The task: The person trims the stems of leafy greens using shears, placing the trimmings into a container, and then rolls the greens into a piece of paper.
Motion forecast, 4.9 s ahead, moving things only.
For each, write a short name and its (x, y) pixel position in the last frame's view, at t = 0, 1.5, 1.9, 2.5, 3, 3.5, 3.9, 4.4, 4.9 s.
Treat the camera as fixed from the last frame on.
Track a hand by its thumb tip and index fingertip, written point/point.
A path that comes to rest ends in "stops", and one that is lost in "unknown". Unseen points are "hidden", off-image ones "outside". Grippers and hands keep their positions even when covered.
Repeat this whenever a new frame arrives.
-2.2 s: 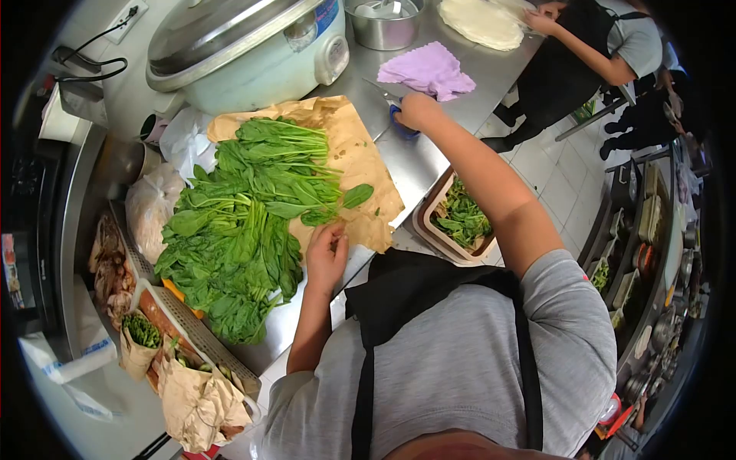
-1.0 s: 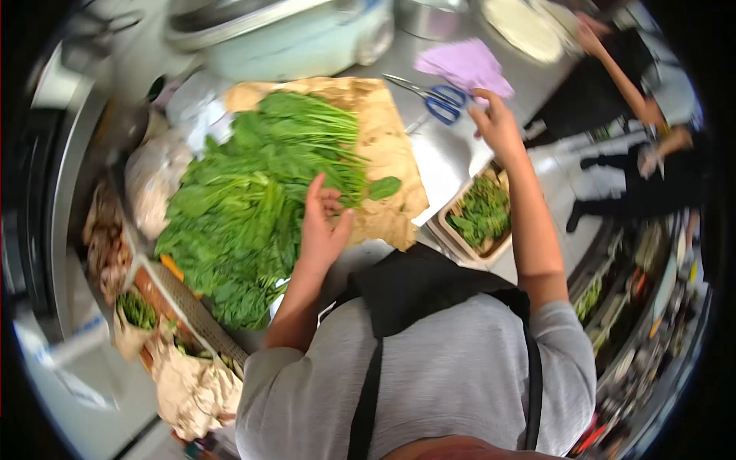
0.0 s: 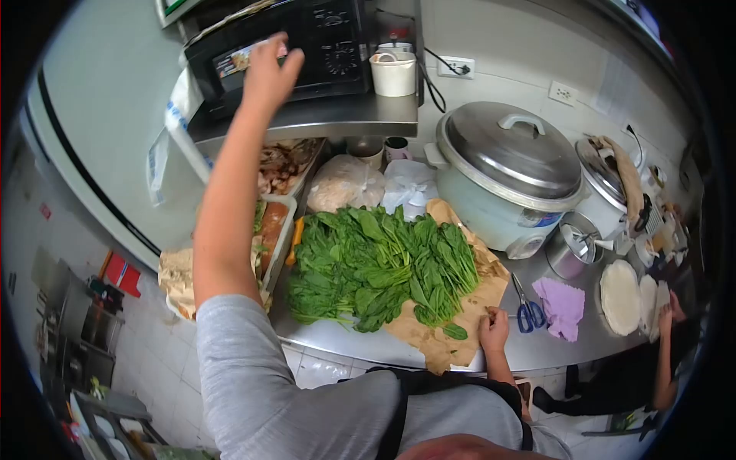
smooth brown paper sheet: (236, 18) (388, 199) (369, 231) (362, 246) (392, 255) (492, 298) (485, 295) (489, 281) (489, 281)
bunch of leafy greens: (443, 270) (443, 270) (441, 264) (444, 252) (526, 240) (615, 274) (455, 307) (465, 321) (474, 330)
left hand: (298, 53)/(283, 36) (356, 256)/(360, 249) (330, 282)/(330, 280) (316, 280)/(317, 278) (339, 258)/(341, 256) (460, 312)/(457, 310) (429, 347)/(434, 341) (452, 322)/(442, 294) (484, 305)/(480, 271)
right hand: (488, 318)/(490, 311) (433, 326)/(441, 303) (444, 306)/(459, 266) (454, 282)/(468, 255) (517, 281)/(520, 264) (591, 303)/(596, 288) (477, 336)/(479, 295) (497, 359)/(511, 342) (493, 357)/(510, 345)

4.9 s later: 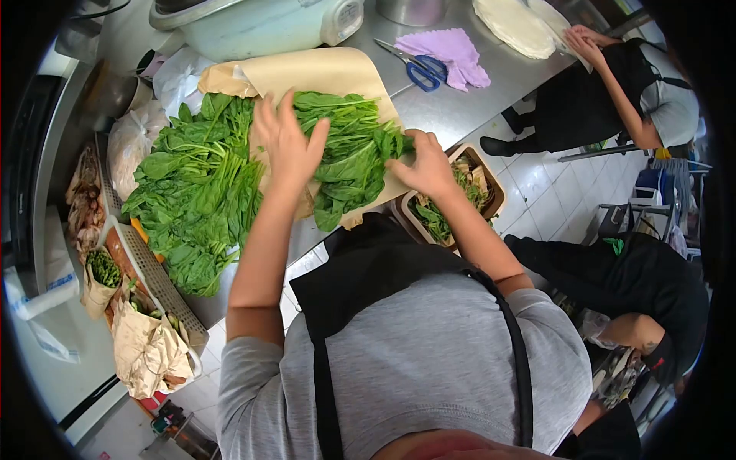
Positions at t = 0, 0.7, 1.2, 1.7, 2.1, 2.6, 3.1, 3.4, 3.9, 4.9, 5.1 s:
left hand: (328, 121)/(289, 90) (349, 123)/(334, 111) (364, 128)/(352, 113) (359, 122)/(356, 111) (355, 113)/(353, 109) (366, 127)/(361, 110) (368, 113)/(362, 112) (360, 126)/(355, 125) (280, 149)/(275, 138) (219, 182)/(206, 171) (229, 195)/(208, 182)
right hand: (399, 163)/(410, 135) (377, 176)/(387, 161) (368, 156)/(370, 140) (379, 110)/(382, 104) (363, 108)/(367, 108) (473, 80)/(465, 76) (407, 192)/(396, 184) (387, 180)/(381, 174) (380, 195)/(376, 172) (272, 164)/(273, 143) (244, 162)/(259, 159)

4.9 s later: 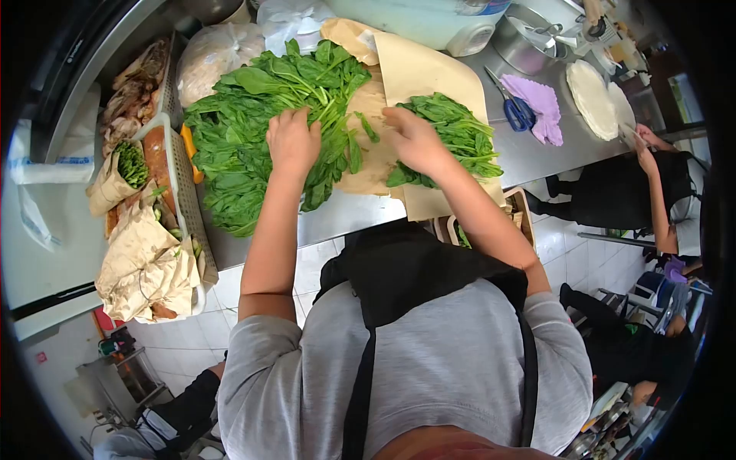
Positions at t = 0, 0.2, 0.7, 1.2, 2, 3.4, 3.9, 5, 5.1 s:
small bunch of leafy greens: (331, 161) (331, 161) (293, 147) (310, 177) (313, 175) (548, 158) (489, 129) hidden hidden
left hand: (315, 126)/(305, 109) (318, 142)/(301, 121) (336, 168)/(321, 143) (306, 150)/(281, 140) (311, 175)/(289, 153) (472, 145)/(483, 114) (469, 173)/(472, 135) (458, 169)/(469, 142) (458, 169)/(469, 142)
right hand: (385, 131)/(388, 114) (345, 118)/(353, 123) (313, 132)/(314, 138) (325, 137)/(323, 142) (326, 150)/(321, 149) (575, 132)/(566, 126) (477, 142)/(484, 138) (490, 77)/(487, 75) (520, 82)/(517, 80)

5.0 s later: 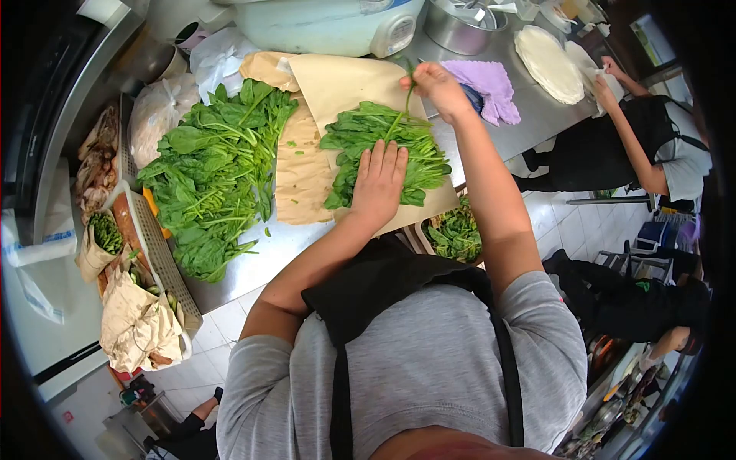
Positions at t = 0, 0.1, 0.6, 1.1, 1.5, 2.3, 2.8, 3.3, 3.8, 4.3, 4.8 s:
right hand: (413, 72)/(411, 70) (446, 69)/(443, 67) (464, 167)/(465, 159) (379, 96)/(376, 101) (479, 77)/(466, 74) (377, 110)/(384, 110) (507, 219)/(511, 217) (335, 120)/(340, 114) (334, 113)/(334, 109) (350, 130)/(356, 130) (239, 143)/(243, 141)

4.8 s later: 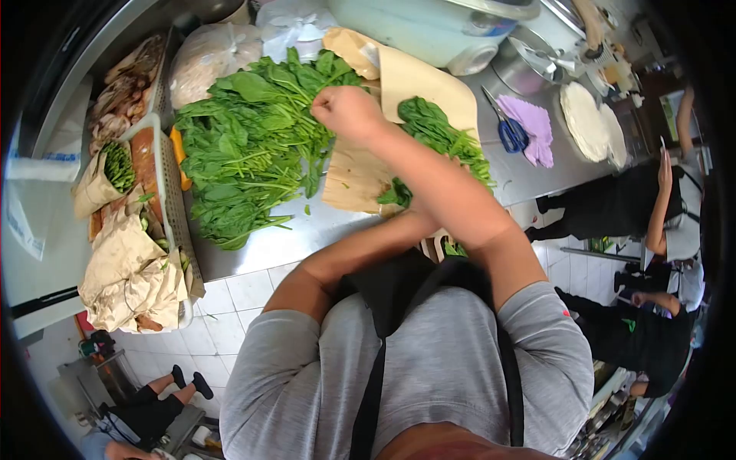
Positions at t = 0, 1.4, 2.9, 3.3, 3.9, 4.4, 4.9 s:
bunch of long-stemmed greens: (301, 86) (301, 86) (307, 79) (301, 80) (314, 52) (420, 57) (425, 152)
left hand: (466, 196)/(465, 164) (461, 199)/(468, 164) (458, 189)/(460, 163) (455, 191)/(459, 161) (461, 190)/(465, 162) (451, 205)/(460, 166) (449, 212)/(454, 180)
right hand: (318, 109)/(319, 109) (481, 203)/(485, 176) (258, 82)/(313, 46) (298, 89)/(316, 53) (302, 38)/(309, 34) (434, 44)/(416, 40) (458, 160)/(437, 125)

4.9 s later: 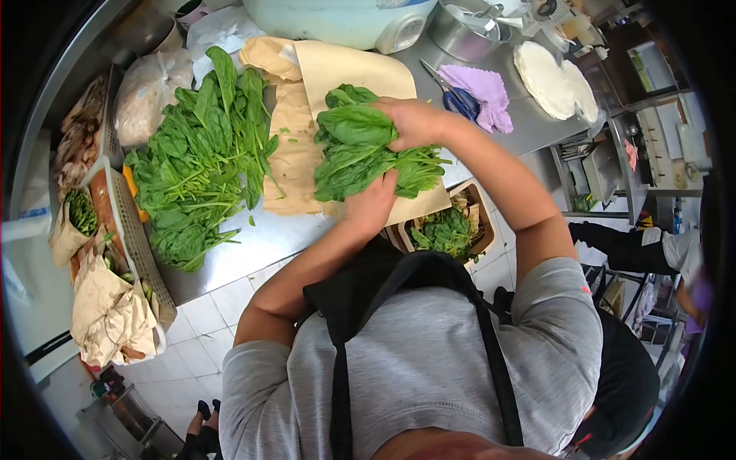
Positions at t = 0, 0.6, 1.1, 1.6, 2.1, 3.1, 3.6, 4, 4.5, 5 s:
bunch of long-stemmed greens: (362, 140) (361, 131) (357, 135) (342, 124) stops
left hand: (394, 199)/(393, 165) (397, 200)/(382, 139) (385, 186)/(377, 127) (378, 156)/(367, 123) (386, 151)/(378, 121) (389, 155)/(376, 123) (390, 160)/(378, 123) (384, 181)/(374, 122) (385, 172)/(373, 132) (381, 151)/(374, 120)
right hand: (391, 142)/(360, 110) (388, 167)/(358, 118) (355, 95)/(362, 67) (200, 143)/(210, 106) (237, 83)/(238, 65) (250, 113)/(253, 110) (264, 100)/(269, 97) (467, 138)/(468, 128) (311, 118)/(327, 127) (277, 114)/(293, 120)

